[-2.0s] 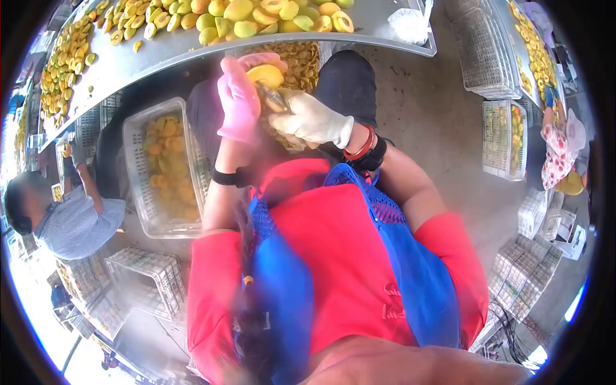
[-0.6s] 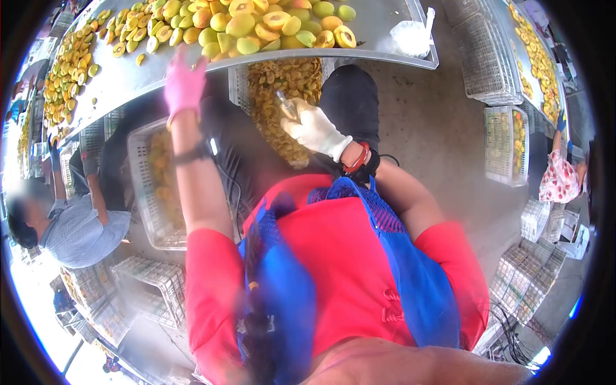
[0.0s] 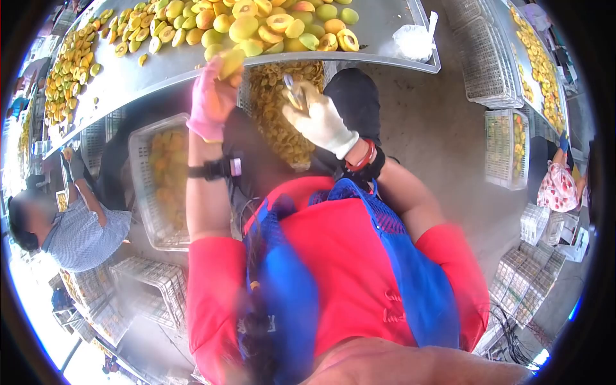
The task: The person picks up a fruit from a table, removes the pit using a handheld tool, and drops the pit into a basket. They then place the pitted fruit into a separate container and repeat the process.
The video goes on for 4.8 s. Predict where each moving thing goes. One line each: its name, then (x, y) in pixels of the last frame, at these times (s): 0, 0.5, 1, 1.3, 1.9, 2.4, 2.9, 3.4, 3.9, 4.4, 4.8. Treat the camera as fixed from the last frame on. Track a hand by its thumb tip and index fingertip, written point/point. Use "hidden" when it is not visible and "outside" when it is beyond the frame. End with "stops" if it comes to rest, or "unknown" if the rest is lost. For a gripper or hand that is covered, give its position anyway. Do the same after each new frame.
wooden-handled pitting knife: (295, 95) (300, 91) (285, 116) (286, 120) (283, 117) (287, 119) (276, 130) (277, 146) (282, 131) (281, 119) (286, 115)
yellow peach half: (229, 64) (260, 98) (259, 102) (262, 104) (270, 100) (271, 96) (265, 109) (275, 125) hidden hidden hidden
left hand: (214, 58)/(230, 51) (233, 85)/(263, 81) (230, 90)/(257, 76) (229, 98)/(257, 78) (249, 103)/(262, 83) (256, 101)/(264, 79) (219, 92)/(277, 95) (260, 107)/(285, 117) (158, 172)/(159, 180) (220, 69)/(204, 68) (255, 46)/(232, 39)
right hand: (285, 109)/(290, 94) (283, 105)/(292, 90) (278, 132)/(290, 117) (276, 132)/(287, 120) (279, 141)/(277, 125) (280, 135)/(280, 137) (272, 141)/(271, 134) (274, 165)/(281, 162) (276, 145)/(267, 119) (279, 131)/(285, 117) (282, 126)/(288, 113)

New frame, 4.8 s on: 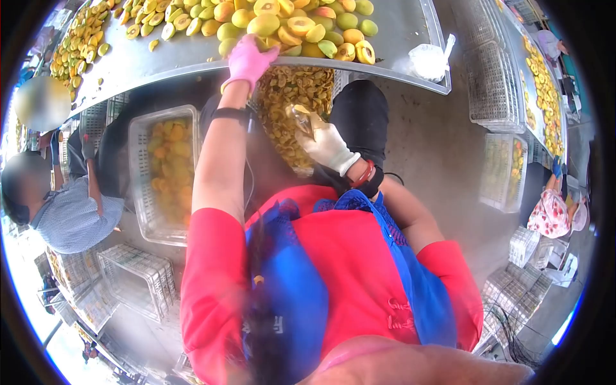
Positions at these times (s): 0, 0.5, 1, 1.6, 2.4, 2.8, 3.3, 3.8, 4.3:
wooden-handled pitting knife: (302, 122) (295, 117) (290, 122) (287, 136) (294, 142) (294, 136) (305, 132) (338, 103) (329, 103)
yellow peach half: (260, 44) (253, 83) (273, 110) (280, 115) (189, 125) hidden hidden hidden hidden
yellow peach half: hidden hidden hidden hidden hidden hidden (262, 27) (306, 98) (277, 101)
left hand: (276, 47)/(253, 37) (255, 81)/(251, 59) (260, 99)/(275, 85) (265, 104)/(279, 91) (177, 115)/(180, 110) (238, 56)/(214, 46) (275, 35)/(245, 20) (302, 115)/(301, 76) (281, 99)/(266, 85)
right hand: (297, 132)/(303, 119) (291, 131)/(295, 99) (285, 138)/(294, 122) (282, 147)/(282, 140) (292, 158)/(293, 152) (293, 149)/(296, 138) (302, 141)/(307, 135) (326, 92)/(318, 91) (311, 117)/(317, 103)

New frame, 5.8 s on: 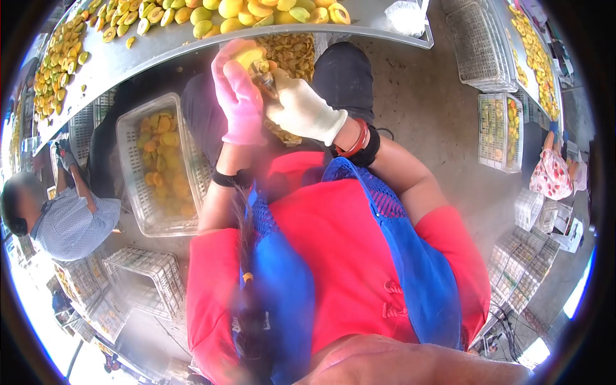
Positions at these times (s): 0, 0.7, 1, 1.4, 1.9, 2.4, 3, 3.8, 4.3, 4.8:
wooden-handled pitting knife: (269, 86) (268, 89) (267, 98) (266, 104) (267, 106) (272, 104) (335, 13) outside outside outside
yellow peach half: (250, 64) (251, 66) (252, 74) (258, 78) (144, 140) hidden hidden hidden hidden hidden
left hand: (231, 63)/(238, 44) (233, 68)/(245, 48) (232, 77)/(247, 53) (236, 75)/(255, 58) (126, 147)/(124, 140) (149, 190)/(150, 199) (167, 130)/(161, 134) (192, 141)/(181, 143) (193, 141)/(183, 142) (191, 141)/(186, 143)
right hand: (267, 99)/(264, 77) (268, 113)/(264, 112) (264, 119)/(266, 121) (265, 126)/(268, 122) (271, 124)/(261, 110) (277, 114)/(280, 103) (325, 18)/(334, 12) (325, 1)/outside outside outside

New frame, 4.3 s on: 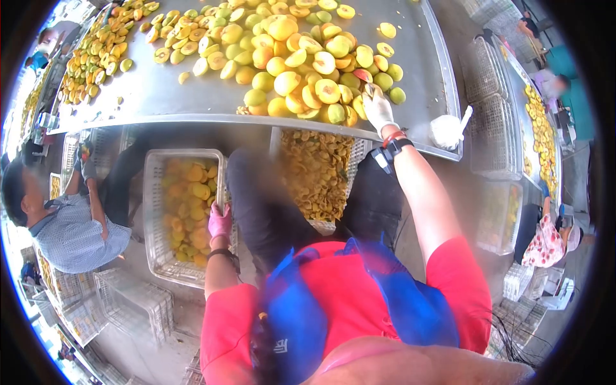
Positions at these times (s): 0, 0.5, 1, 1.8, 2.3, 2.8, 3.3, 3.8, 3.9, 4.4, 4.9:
wooden-handled pitting knife: (371, 91) (337, 66) (303, 44) (345, 113) (370, 152) (351, 181) (372, 193) (357, 333) (383, 364) (398, 347) (343, 208)
yellow peach half: hidden hidden hidden (324, 118) (348, 158) (325, 191) (321, 196) (329, 209) (331, 212) (347, 240) (311, 196)
left hand: (228, 204)/(216, 201) (227, 204)/(219, 202) (227, 206)/(219, 205) (226, 204)/(219, 203) (197, 197)/(189, 194) (324, 189)/(324, 169) (324, 188)/(323, 178) (341, 205)/(341, 183) (345, 212)/(345, 187) (347, 281)/(357, 237) (287, 195)/(305, 171)
right hand: (364, 94)/(370, 87) (327, 73)/(337, 65) (293, 51)/(305, 43) (325, 112)/(334, 97) (352, 157)/(359, 139) (334, 192)/(337, 170) (383, 175)/(364, 169) (399, 307)/(343, 315) (418, 331)/(357, 360) (411, 331)/(389, 322) (335, 224)/(341, 211)

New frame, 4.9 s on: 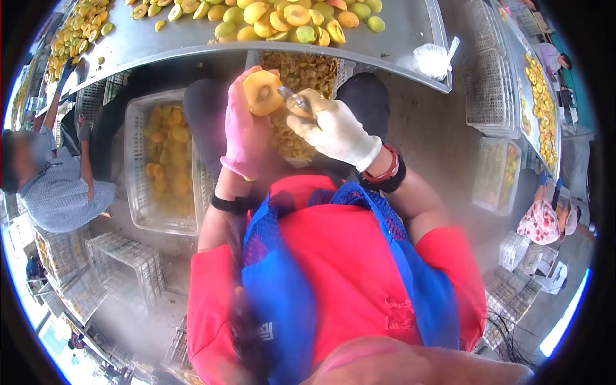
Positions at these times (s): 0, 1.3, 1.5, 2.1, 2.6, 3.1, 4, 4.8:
wooden-handled pitting knife: (299, 105) (290, 117) (286, 116) (287, 122) (288, 137) (298, 125) (310, 112) (291, 82)
yellow peach half: (263, 92) (275, 100) (276, 97) (276, 102) (276, 108) hidden hidden hidden
yellow peach half: hidden hidden hidden hidden hidden hidden outside (262, 69)
left hand: (231, 86)/(258, 70) (250, 87)/(274, 76) (248, 85)/(278, 75) (237, 69)/(295, 87) (255, 76)/(290, 96) (148, 127)/(140, 126) outside (222, 57)/(249, 42)
right hand: (291, 122)/(299, 110) (279, 135)/(285, 104) (280, 134)/(280, 111) (280, 142)/(271, 130) (283, 154)/(274, 146) (298, 135)/(303, 127) (304, 121)/(307, 112) (283, 101)/(290, 82)

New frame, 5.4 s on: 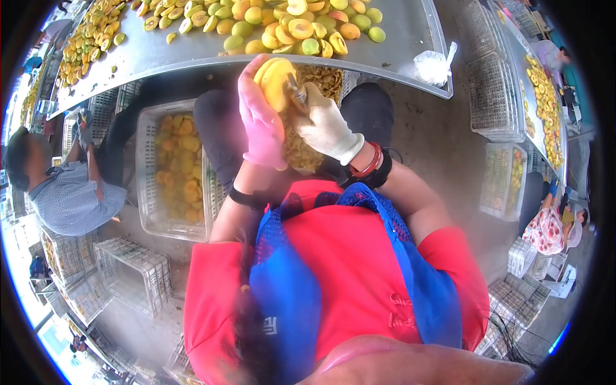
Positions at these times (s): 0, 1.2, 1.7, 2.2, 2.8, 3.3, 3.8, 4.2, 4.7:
wooden-handled pitting knife: (297, 97) (292, 115) (290, 127) (295, 135) (294, 138) (296, 151) (298, 117) (308, 121) (310, 130)
yellow peach half: (275, 83) (279, 91) (283, 98) (298, 110) (293, 112) (242, 99) hidden hidden hidden
peach pit with yellow flesh: hidden hidden hidden hidden hidden (291, 133) (293, 102) (296, 104) hidden
left hand: (241, 81)/(263, 58) (231, 84)/(275, 66) (228, 86)/(284, 73) (276, 83)/(301, 92) (255, 73)/(305, 82) (195, 80)/(244, 73) (154, 147)/(145, 146) (302, 108)/(294, 99) (283, 43)/(258, 28)
right hand: (290, 113)/(298, 96) (286, 129)/(285, 109) (288, 137)/(289, 120) (288, 147)/(281, 138) (288, 148)/(277, 130) (297, 162)/(290, 148) (298, 125)/(301, 116) (302, 138)/(304, 123) (311, 138)/(318, 130)

